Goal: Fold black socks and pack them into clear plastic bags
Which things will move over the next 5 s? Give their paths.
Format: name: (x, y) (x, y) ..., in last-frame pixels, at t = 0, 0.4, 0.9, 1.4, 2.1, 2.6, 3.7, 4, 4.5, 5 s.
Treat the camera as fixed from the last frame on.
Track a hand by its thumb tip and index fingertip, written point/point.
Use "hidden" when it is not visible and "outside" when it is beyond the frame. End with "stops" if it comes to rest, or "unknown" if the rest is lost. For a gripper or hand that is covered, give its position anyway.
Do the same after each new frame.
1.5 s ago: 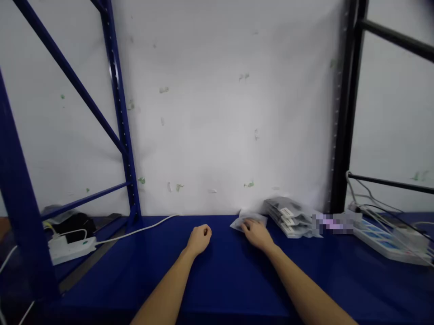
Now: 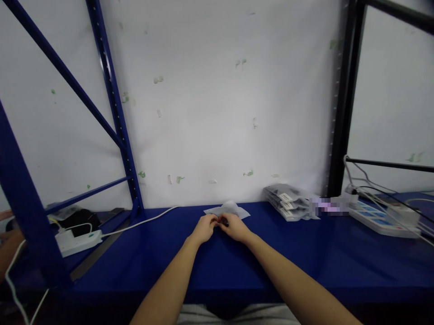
clear plastic bag: (227, 212) (231, 212) (219, 210) (222, 214) (219, 216) (223, 220) (222, 224) (219, 223) (220, 225) (215, 225)
black sock: hidden hidden hidden hidden (219, 220) (225, 226) (225, 226) (224, 224) (225, 227) (231, 227)
left hand: (221, 223)/(221, 219) (220, 218)/(219, 215) (209, 210)/(209, 210) (216, 220)/(213, 217) (215, 214)/(213, 211) (220, 217)/(220, 217) (219, 226)/(218, 220) (219, 227)/(217, 221) (218, 229)/(216, 223) (216, 229)/(213, 222)
right hand: (218, 225)/(218, 221) (217, 221)/(219, 220) (229, 215)/(232, 213) (239, 214)/(242, 211) (225, 215)/(222, 215) (222, 231)/(216, 223) (220, 223)/(220, 217) (222, 224)/(222, 220) (220, 232)/(218, 227) (227, 222)/(229, 220)

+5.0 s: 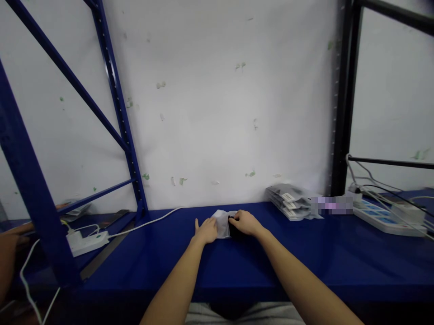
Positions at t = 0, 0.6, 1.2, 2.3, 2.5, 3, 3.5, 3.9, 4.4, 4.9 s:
clear plastic bag: (219, 224) (200, 222) (182, 223) stops
black sock: (234, 226) (237, 224) (231, 224) (225, 218) (224, 218) (231, 221) stops
left hand: (219, 228)/(217, 221) (213, 223)/(210, 217) (199, 223)/(194, 220) (220, 219)/(217, 217) (215, 215)/(212, 212) (217, 218)/(215, 211) (207, 214)/(203, 208) (207, 218)/(205, 210) (202, 211)/(198, 208) (218, 224)/(216, 219)
right hand: (230, 221)/(232, 220) (231, 221)/(235, 218) (225, 231)/(226, 220) (225, 214)/(221, 212) (226, 214)/(226, 212) (241, 209)/(242, 205) (246, 214)/(249, 211) (260, 205)/(259, 202) (232, 222)/(232, 219) (239, 215)/(242, 212)

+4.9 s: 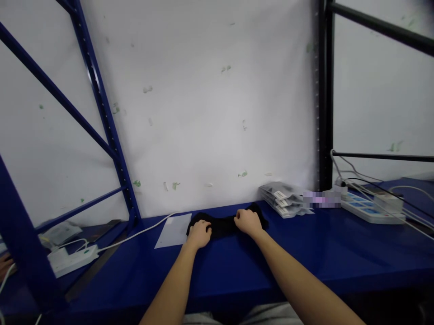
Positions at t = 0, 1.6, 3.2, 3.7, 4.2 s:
right hand: (234, 217)/(236, 213) (236, 218)/(238, 215) (243, 214)/(246, 211) (257, 228)/(258, 225) (281, 194)/(288, 186)

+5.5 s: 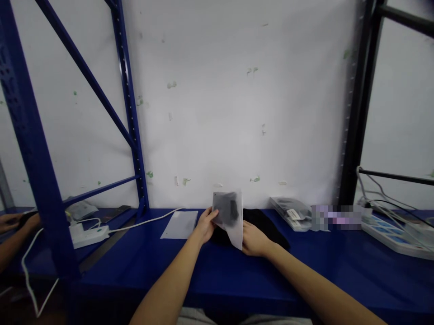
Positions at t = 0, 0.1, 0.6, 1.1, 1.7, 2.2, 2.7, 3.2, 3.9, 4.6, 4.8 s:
clear plastic bag: (229, 216) (228, 216) (237, 233) (234, 239) (224, 232) (216, 227) (221, 231) (224, 233) (232, 219) (183, 215) (183, 218)
black sock: (227, 209) (226, 209) (232, 227) (229, 237) (220, 228) (213, 224) (217, 226) (221, 230) (232, 213) (236, 205) (237, 204)
left hand: (218, 210)/(221, 206) (219, 212)/(221, 206) (223, 212)/(229, 217) (222, 214)/(223, 213) (210, 208)/(209, 206) (200, 206)/(199, 205) (206, 207)/(205, 206) (210, 206)/(210, 205) (218, 210)/(219, 209) (176, 200)/(175, 199) (174, 207)/(171, 205)
right hand: (236, 243)/(228, 238) (236, 236)/(232, 234) (239, 204)/(237, 207) (240, 211)/(238, 215) (233, 223)/(239, 230) (234, 240)/(242, 245) (234, 223)/(233, 225) (228, 234)/(226, 234) (237, 212)/(236, 210) (245, 206)/(243, 205) (245, 206)/(243, 205)

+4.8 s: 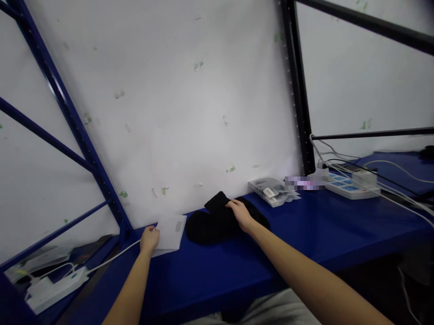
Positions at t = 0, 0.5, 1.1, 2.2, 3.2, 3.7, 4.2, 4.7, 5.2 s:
clear plastic bag: (170, 232) (165, 237) (160, 243) stops
black sock: (218, 202) (219, 205) (221, 209) (216, 218) (220, 222) (218, 225) (216, 224) (221, 223) (222, 223)
left hand: (158, 224)/(154, 223) (173, 238)/(169, 233) (174, 238)/(169, 229) (200, 213)/(201, 211) (192, 218)/(189, 216) (198, 222)/(195, 218) (190, 220)/(187, 217) (201, 225)/(198, 221) (204, 229)/(201, 220)
right hand: (224, 202)/(223, 201) (226, 203)/(225, 203) (227, 207)/(227, 205) (221, 208)/(220, 207) (247, 203)/(250, 197) (234, 215)/(235, 211) (238, 212)/(241, 207) (243, 211)/(246, 207) (240, 213)/(241, 208)

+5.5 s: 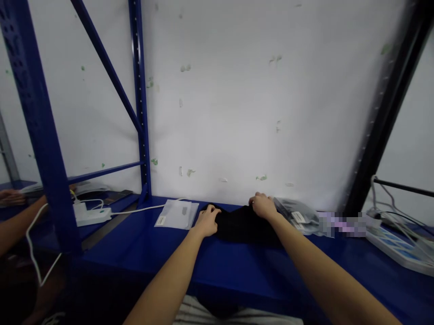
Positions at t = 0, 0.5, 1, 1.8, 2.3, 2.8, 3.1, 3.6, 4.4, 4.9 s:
left hand: (221, 222)/(221, 212) (219, 220)/(218, 212) (220, 221)/(218, 214) (221, 216)/(220, 213) (211, 215)/(208, 210) (208, 214)/(205, 209) (211, 208)/(208, 203) (211, 210)/(208, 196) (219, 221)/(217, 213) (219, 216)/(217, 212)
right hand: (252, 205)/(253, 200) (256, 211)/(258, 207) (245, 222)/(247, 214) (257, 210)/(257, 213) (266, 217)/(269, 215) (265, 217)/(268, 215) (268, 212)/(271, 211) (270, 211)/(273, 209) (264, 214)/(266, 212) unknown

